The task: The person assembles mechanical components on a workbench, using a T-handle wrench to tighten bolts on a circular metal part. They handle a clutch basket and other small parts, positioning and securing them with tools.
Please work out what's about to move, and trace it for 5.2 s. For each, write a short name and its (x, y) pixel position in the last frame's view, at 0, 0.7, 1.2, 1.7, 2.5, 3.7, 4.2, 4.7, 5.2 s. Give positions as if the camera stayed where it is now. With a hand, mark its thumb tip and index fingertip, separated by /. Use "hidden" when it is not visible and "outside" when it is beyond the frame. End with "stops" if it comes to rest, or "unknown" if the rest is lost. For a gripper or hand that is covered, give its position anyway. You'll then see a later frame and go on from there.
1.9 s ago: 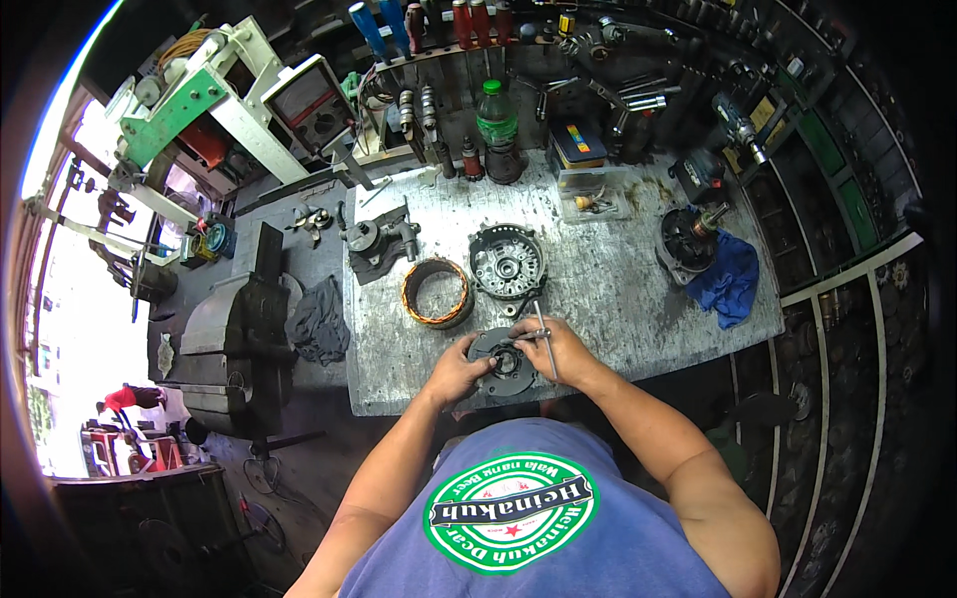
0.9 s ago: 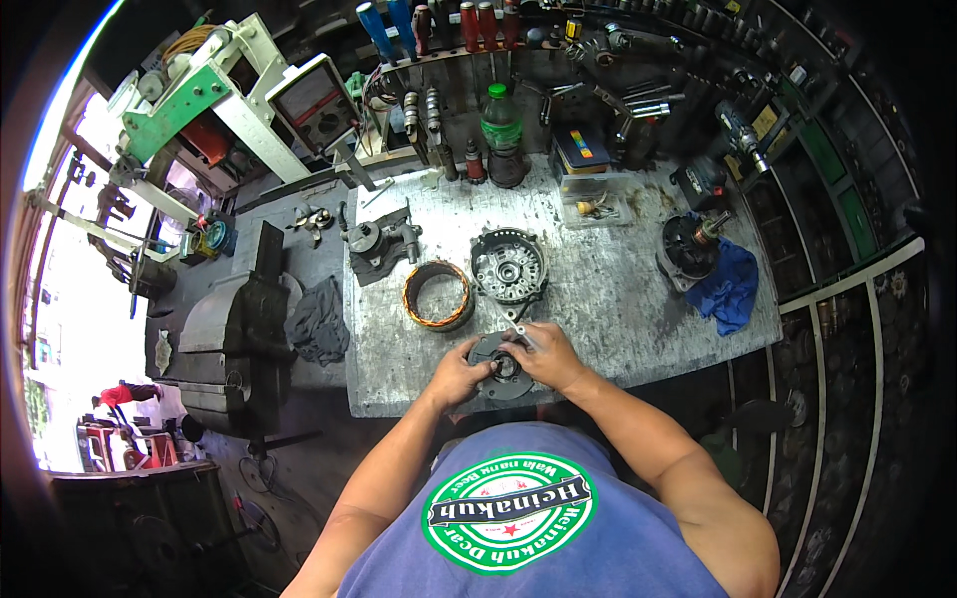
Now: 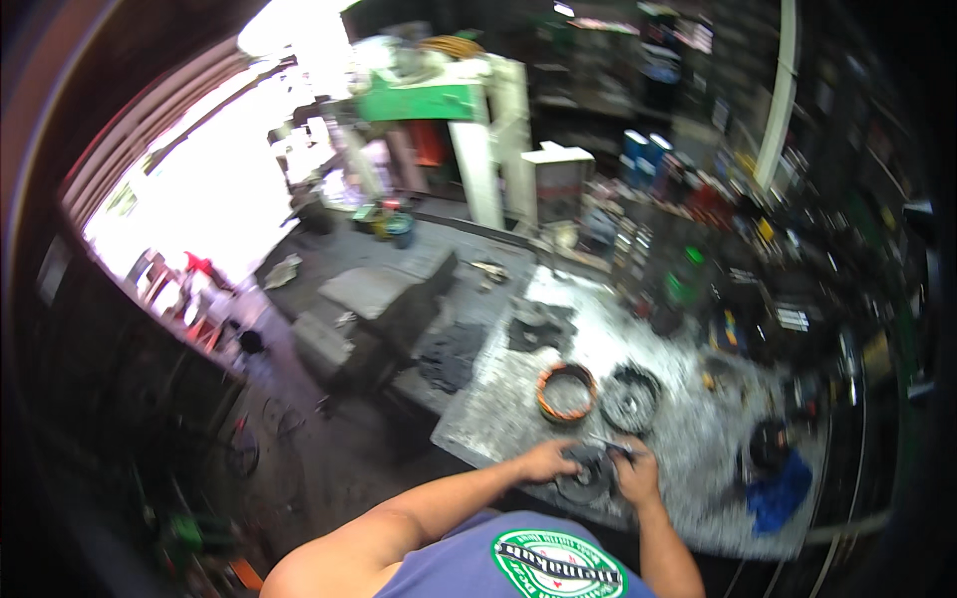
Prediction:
round dark gray metal plate: (585, 471) (590, 469) (592, 470) (592, 472) (592, 472) (579, 474) (574, 475) (567, 464) (564, 463)
steel T-handle wrench: (616, 450) (626, 447) (625, 441) (628, 452) (615, 450) (621, 465) (600, 462) (670, 458) (674, 470)
left hand: (578, 469)/(583, 448) (584, 466)/(585, 440) (589, 469)/(590, 444) (589, 472)/(590, 446) (590, 471)/(588, 445) (578, 477)/(573, 450) (573, 477)/(568, 446) (562, 463)/(556, 442) (561, 463)/(556, 442)
right hand: (613, 451)/(612, 442) (619, 456)/(625, 427) (625, 438)/(632, 422) (641, 463)/(640, 445) (634, 459)/(628, 448) (614, 462)/(622, 458) (603, 453)/(611, 456) (680, 477)/(672, 456) (695, 389)/(691, 383)

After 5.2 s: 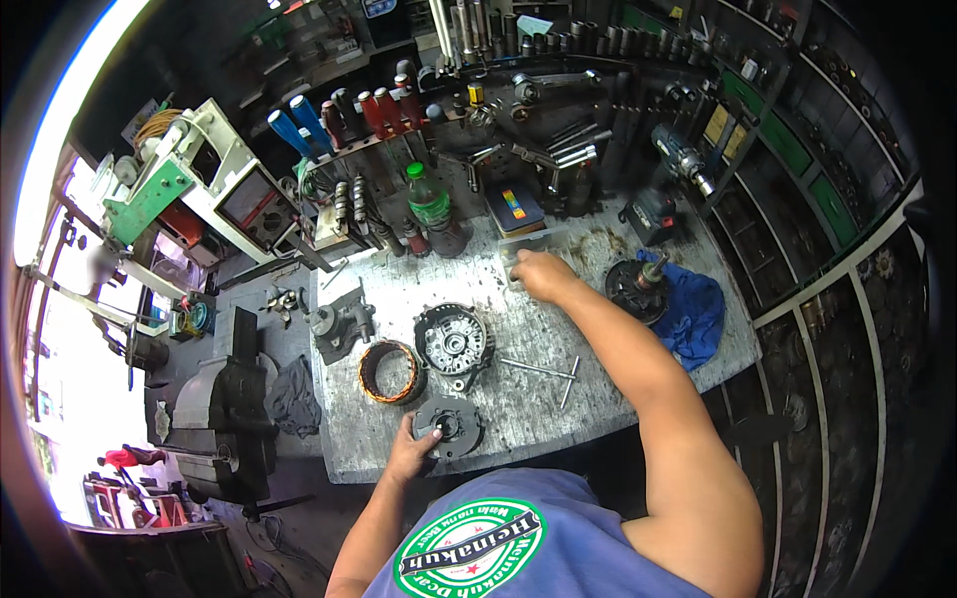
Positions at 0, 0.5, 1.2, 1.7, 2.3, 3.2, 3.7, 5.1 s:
steel T-handle wrench: (550, 374) (550, 374) (550, 374) (550, 374) (534, 366) (484, 395) (453, 391) (455, 392)
right hand: (525, 281)/(518, 278) (525, 271)/(525, 270) (466, 413)/(456, 405) (468, 413)/(460, 405) (545, 363)/(544, 357) (465, 404)/(465, 406) (454, 409)/(459, 402) (451, 406)/(452, 389)

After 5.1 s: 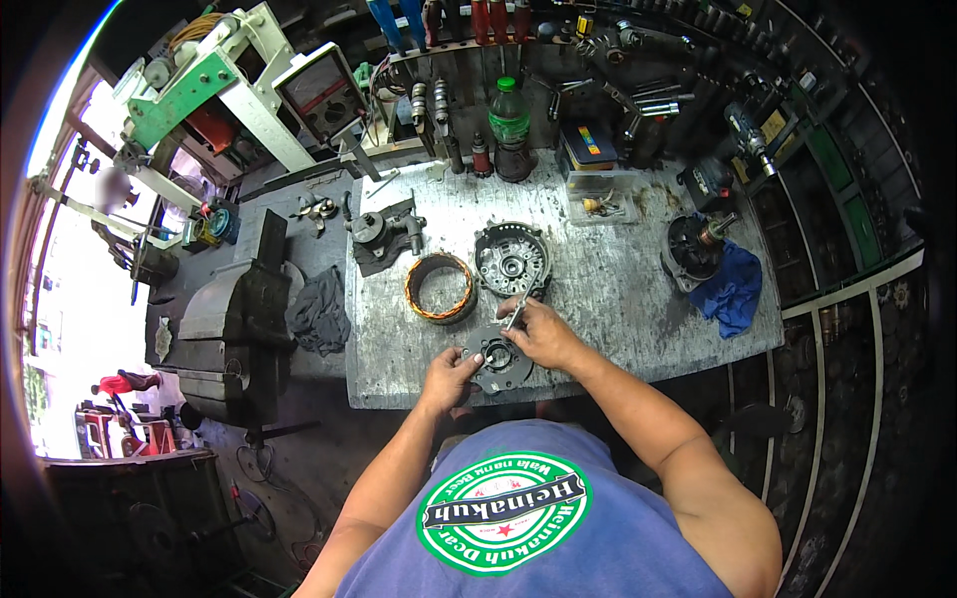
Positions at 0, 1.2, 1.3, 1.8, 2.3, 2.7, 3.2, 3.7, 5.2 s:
round dark gray metal plate: (498, 359) (500, 357) (501, 358) (503, 355) (509, 350) (509, 352) (505, 352) (511, 358) (516, 348)
steel T-handle wrench: (516, 314) (513, 303) (528, 300) (557, 322) (560, 319) (559, 319) (555, 309) (574, 345) (564, 350)
left hand: (479, 354)/(476, 356) (494, 363)/(476, 347) (495, 363)/(475, 346) (502, 362)/(476, 344) (510, 363)/(484, 334) (506, 364)/(481, 332) (501, 362)/(475, 337) (512, 365)/(487, 338) (519, 358)/(496, 327)
right hand: (502, 331)/(505, 314) (504, 321)/(505, 304) (513, 314)/(513, 301) (538, 322)/(560, 314) (551, 319)/(588, 310) (544, 324)/(574, 312) (544, 316)/(563, 286) (571, 347)/(573, 346) (567, 354)/(573, 361)

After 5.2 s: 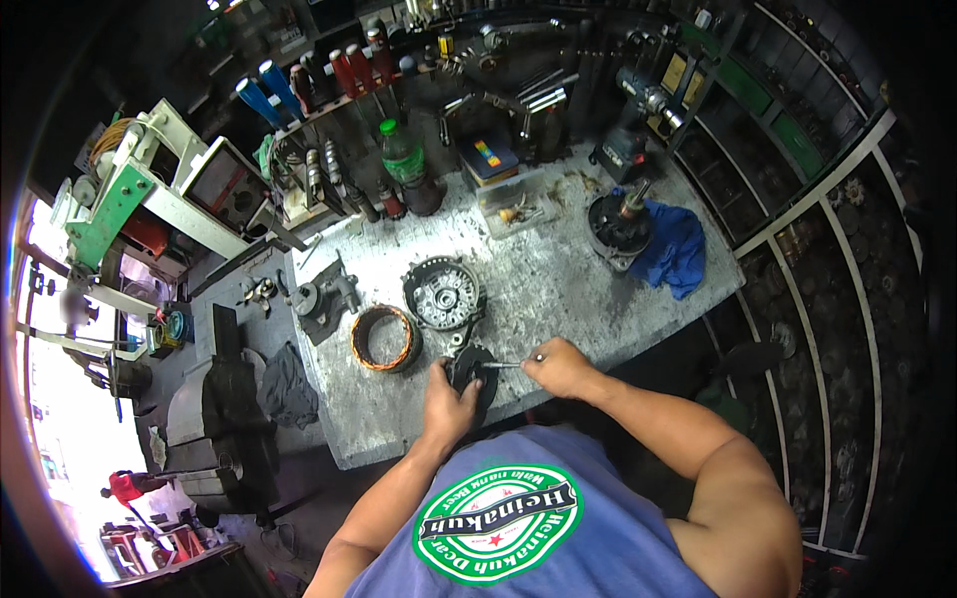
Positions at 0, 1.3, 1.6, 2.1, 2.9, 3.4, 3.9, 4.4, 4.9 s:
round dark gray metal plate: (473, 374) (452, 393) (448, 391) (449, 388) (454, 382) (454, 382) (453, 383) (448, 388) (450, 393)
steel T-handle wrench: (517, 363) (542, 319) stops
left hand: (478, 382)/(448, 360) (448, 397)/(428, 386) (445, 393)/(423, 384) (435, 400)/(426, 376) (443, 394)/(434, 371) (442, 394)/(432, 372) (439, 394)/(430, 372) (437, 398)/(426, 377) (438, 400)/(426, 382)
right hand: (523, 365)/(532, 369) (498, 224)/(494, 224) (497, 221)/(493, 220) (481, 382)/(476, 373) (475, 382)/(474, 375) (477, 386)/(472, 378) (486, 348)/(486, 335) (520, 217)/(510, 202) (498, 224)/(499, 225)

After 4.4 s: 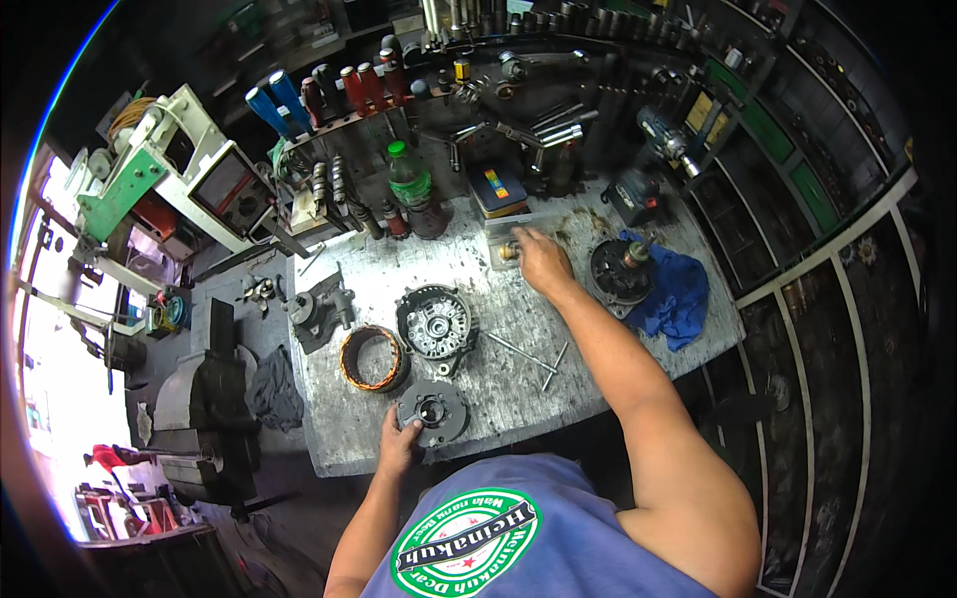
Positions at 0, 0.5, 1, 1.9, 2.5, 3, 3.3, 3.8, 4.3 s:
steel T-handle wrench: (532, 359) (532, 359) (532, 359) (537, 345) (499, 392) (466, 399) (466, 383) (457, 403) (454, 387)
left hand: (419, 421)/(412, 399) (421, 423)/(412, 403) (393, 410)/(412, 401) (410, 412)/(413, 396) stops
right hand: (523, 251)/(516, 235) (501, 254)/(502, 255) (502, 352)/(501, 346) (538, 343)/(536, 327) (477, 403)/(474, 391) (452, 413)/(454, 407) (450, 408)/(455, 397) stops

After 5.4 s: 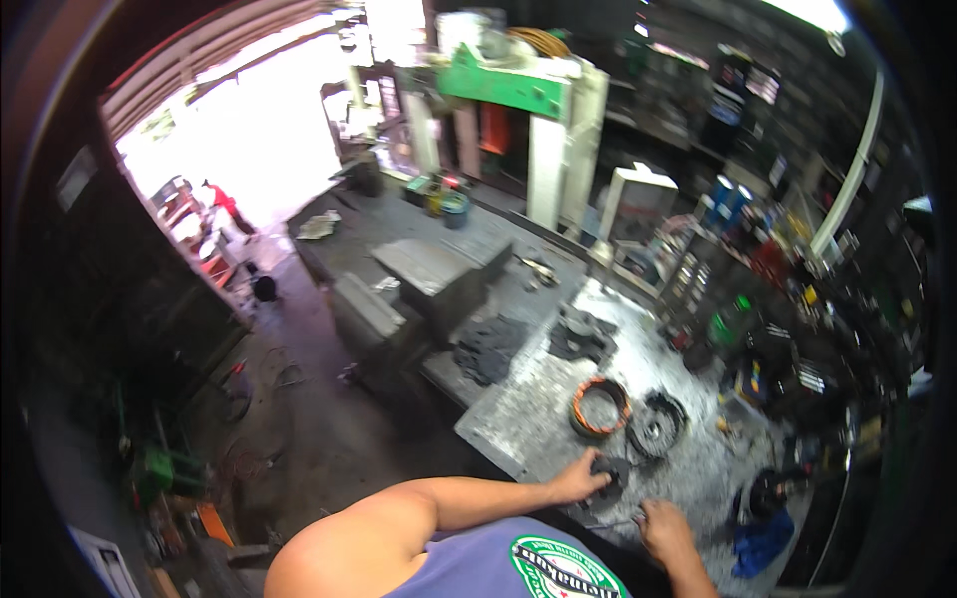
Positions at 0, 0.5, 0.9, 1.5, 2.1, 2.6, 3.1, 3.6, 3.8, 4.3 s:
round dark gray metal plate: (606, 477) (591, 482) (593, 483) (595, 487) (593, 478) (591, 477) stops
steel T-handle wrench: (622, 522) (655, 514) (642, 512) (635, 518) (647, 512) (642, 518) (625, 507) (695, 495) stops
left hand: (607, 477)/(599, 455) (589, 475)/(586, 457) (592, 475)/(589, 456) (593, 481)/(590, 461) (593, 471)/(589, 453) (589, 466)/(587, 448) (585, 459)/(586, 444) (574, 454)/(584, 446) (569, 458)/(580, 448) (565, 459)/(581, 451)
right hand: (636, 518)/(644, 503) (649, 526)/(654, 519) (638, 522)/(635, 512) (636, 516)/(633, 520) (637, 518)/(651, 499) (624, 513)/(634, 512) (617, 507)/(623, 508) (673, 521)/(685, 497) (649, 506)/(659, 492) (635, 500)/(636, 492)

